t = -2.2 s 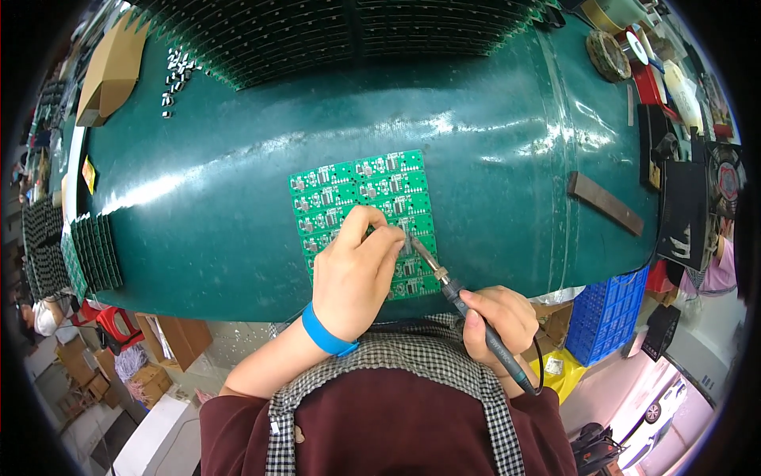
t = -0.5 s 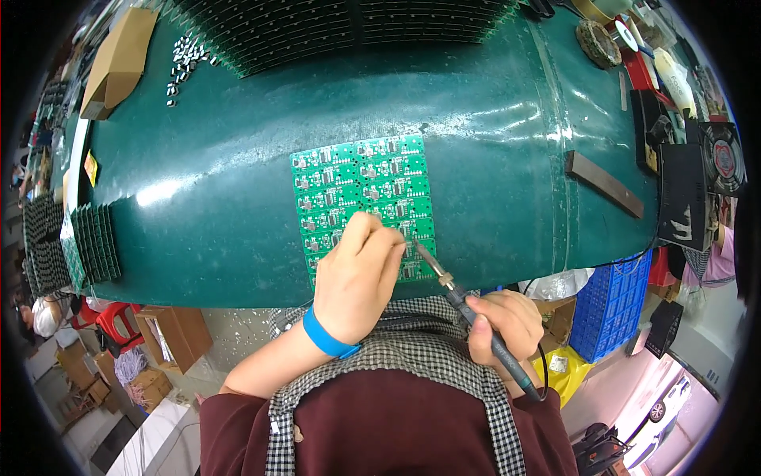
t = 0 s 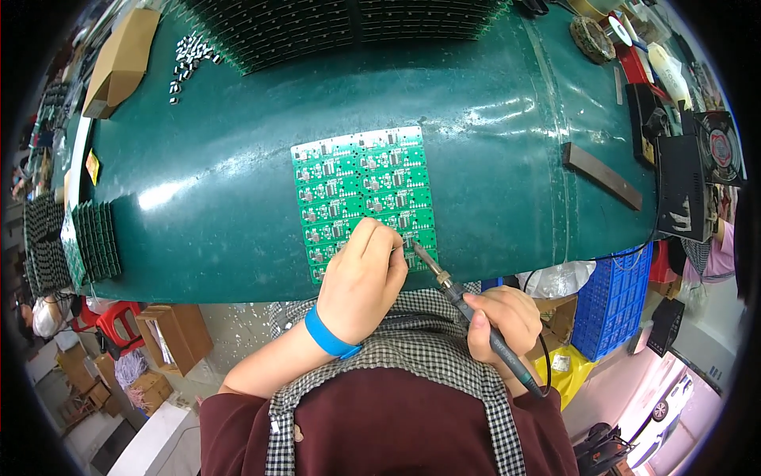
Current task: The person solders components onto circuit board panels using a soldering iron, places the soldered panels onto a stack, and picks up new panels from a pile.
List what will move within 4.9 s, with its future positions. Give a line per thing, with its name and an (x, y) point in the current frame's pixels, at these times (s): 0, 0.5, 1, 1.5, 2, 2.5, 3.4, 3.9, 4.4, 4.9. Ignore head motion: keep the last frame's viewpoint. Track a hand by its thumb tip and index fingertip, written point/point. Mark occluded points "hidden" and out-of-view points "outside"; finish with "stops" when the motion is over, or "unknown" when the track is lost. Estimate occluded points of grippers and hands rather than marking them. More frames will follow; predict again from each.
soldering iron: (468, 313) (467, 312) (474, 328) (467, 326) (476, 332) (477, 294) (399, 214) (402, 236) (398, 248) (405, 264)
solder wire: (407, 244) (406, 242) (397, 261) (409, 258) (361, 267) (351, 229) (334, 159) (336, 174) (344, 182) (341, 196)
left hand: (395, 251)/(397, 244) (395, 253)/(395, 248) (394, 266)/(393, 259) (398, 265)/(399, 260) (364, 268)/(361, 265) (86, 207)/(83, 207) (326, 168)/(320, 163) (326, 185)/(324, 173) (333, 193)/(336, 182) (334, 205)/(328, 197)
right hand: (472, 309)/(470, 294) (471, 307)/(470, 293) (479, 325)/(477, 311) (469, 321)/(469, 311) (477, 325)/(476, 315) (472, 307)/(483, 279) (399, 215)/(399, 198) (408, 236)/(403, 219) (403, 251)/(396, 231) (409, 264)/(407, 247)

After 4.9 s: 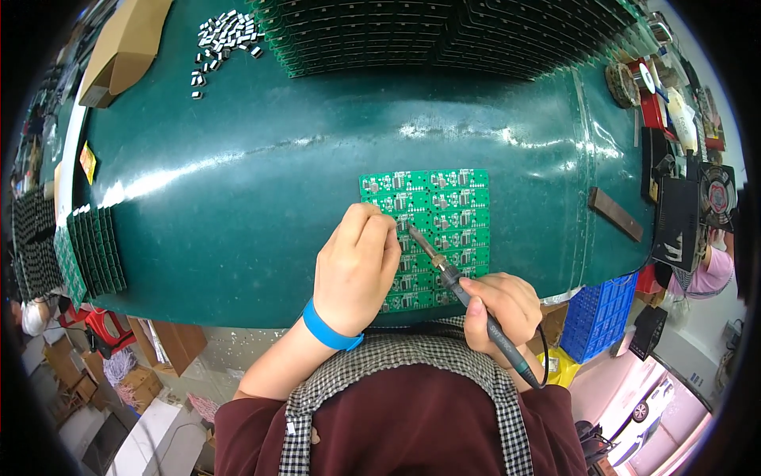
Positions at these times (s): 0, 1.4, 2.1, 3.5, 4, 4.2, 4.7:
soldering iron: (465, 296) (467, 306) (461, 313) (462, 342) (457, 346) (465, 353) (457, 355)
solder wire: (401, 225) (400, 234) (402, 242) (402, 273) (405, 278) (393, 290) (402, 289)
left hand: (390, 233)/(389, 227) (381, 243)/(382, 237) (391, 252)/(392, 245) (390, 278)/(390, 276) (398, 284)/(400, 282) (387, 289)/(389, 289) (392, 292)/(395, 290)
right hand: (469, 296)/(468, 282) (470, 304)/(471, 292) (463, 310)/(463, 298) (466, 337)/(464, 326) (460, 342)/(458, 333) (469, 350)/(467, 340) (460, 347)/(458, 340)

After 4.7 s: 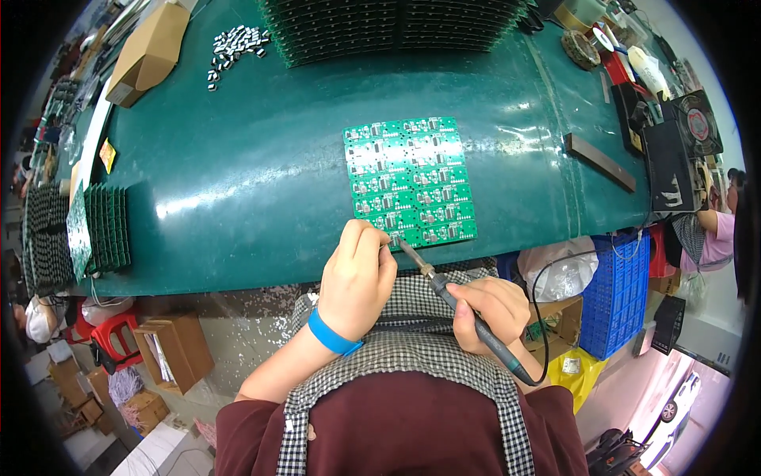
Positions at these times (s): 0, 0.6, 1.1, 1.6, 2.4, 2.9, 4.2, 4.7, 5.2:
soldering iron: (457, 305) (530, 252) (554, 158) (582, 114) (618, 122) hidden outside (671, 72) (492, 185)
green circuit board panel: (409, 184) (409, 184) (232, 159) (76, 231) stops
green circuit board panel: hidden hidden outside outside outside outside outside hidden (406, 217)
left hand: (383, 248)/(385, 241) (346, 229)/(339, 213) (197, 214)/(198, 189) (77, 264)/(74, 253) (82, 250)/(94, 257) (87, 252)/(92, 270) (67, 312)/(64, 297) (236, 203)/(207, 174) (332, 243)/(340, 216)
right hand: (459, 298)/(454, 285) (512, 272)/(526, 234) (528, 192)/(527, 157) (572, 80)/(563, 68) (602, 93)/(602, 86) unknown

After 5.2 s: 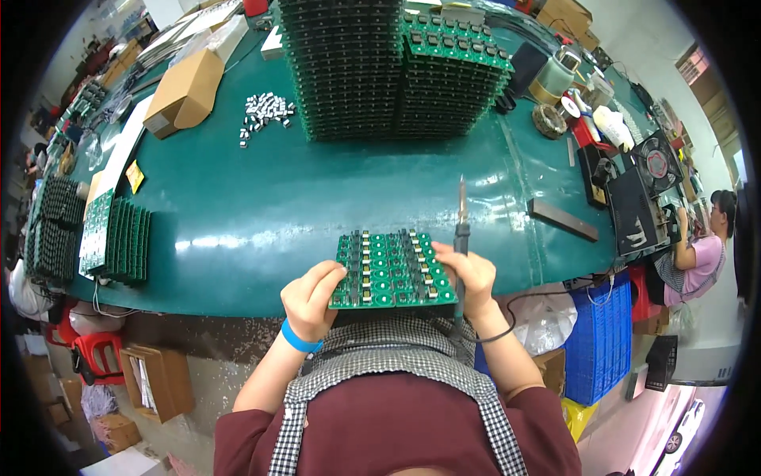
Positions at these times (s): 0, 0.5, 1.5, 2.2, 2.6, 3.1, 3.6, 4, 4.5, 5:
soldering iron: (461, 248) (460, 243) (469, 241) (466, 246) (461, 259) (461, 255) (479, 237) (469, 252) (465, 251) (463, 251)
green circuit board panel: (391, 270) (391, 263) (402, 264) (398, 268) (395, 285) (391, 253) stops
left hand: (331, 291)/(340, 268) (331, 285)/(340, 262) (340, 290)/(352, 265) (338, 288)/(346, 269) (334, 305)/(346, 297) (333, 247)/(328, 240) (379, 228)/(382, 218) (400, 226)/(400, 216) stops
right hand: (440, 261)/(441, 255) (439, 257)/(437, 250) (448, 256)/(447, 247) (443, 260)/(446, 253) (441, 274)/(444, 269) (434, 263)/(449, 259) (477, 250)/(475, 233) (462, 252)/(463, 239) (456, 250)/(458, 238) (455, 252)/(457, 238)

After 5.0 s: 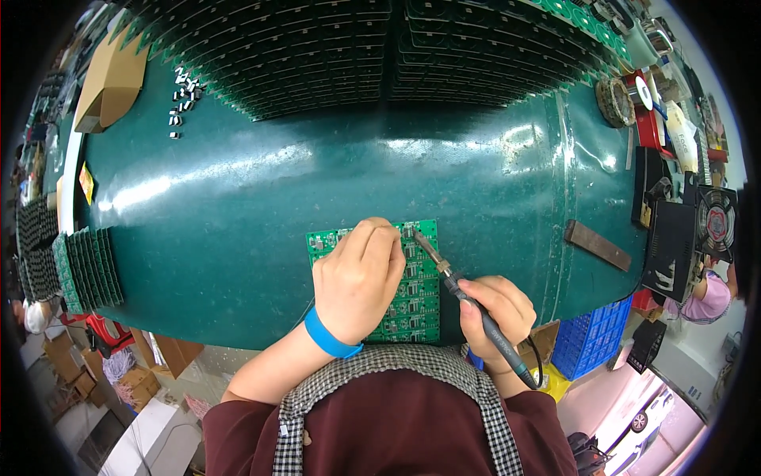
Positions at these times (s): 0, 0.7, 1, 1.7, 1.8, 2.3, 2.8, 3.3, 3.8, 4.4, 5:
soldering iron: (468, 302) (476, 320) (470, 319) (471, 333) (467, 326) (474, 336) (470, 334) (464, 338) (467, 339) (473, 347) (469, 355)
solder wire: (404, 232) (405, 249) (406, 250) (406, 261) (408, 259) (405, 270) (408, 268) (412, 267) (408, 273) (405, 284) (412, 283)
left hand: (392, 243)/(391, 237) (392, 260)/(393, 251) (396, 261)/(397, 252) (393, 270)/(396, 264) (396, 269)/(397, 262) (393, 278)/(395, 273) (397, 275)/(396, 271) (402, 278)/(406, 269) (396, 283)/(397, 275) (393, 293)/(397, 286) (400, 293)/(404, 290)
right hand: (459, 296)/(465, 284) (472, 315)/(474, 301) (465, 310)/(466, 299) (467, 325)/(468, 313) (463, 321)/(465, 308) (472, 329)/(473, 317) (466, 325)/(468, 315) (460, 332)/(462, 322) (463, 333)/(467, 322) (469, 342)/(470, 331) unknown

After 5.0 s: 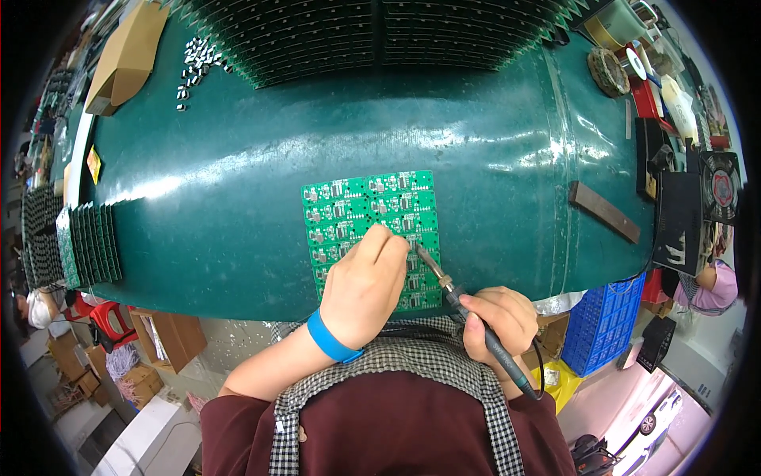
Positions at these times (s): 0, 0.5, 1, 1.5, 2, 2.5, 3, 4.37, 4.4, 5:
soldering iron: (475, 322) (473, 330) (468, 331) (470, 332) (466, 335) (473, 340) (477, 339) (472, 339) (472, 340) (467, 344)
solder wire: (411, 245) (408, 259) (410, 261) (409, 262) (412, 263) (407, 273) (411, 281) (403, 274) stops
left hand: (399, 257)/(403, 252) (398, 268)/(398, 264) (397, 271)/(399, 265) (396, 271)/(398, 264) (396, 272)/(401, 264) (394, 282)/(394, 279) (397, 293)/(397, 288) (388, 298)/(388, 294) (389, 294)/(390, 290) (395, 291)/(397, 287)

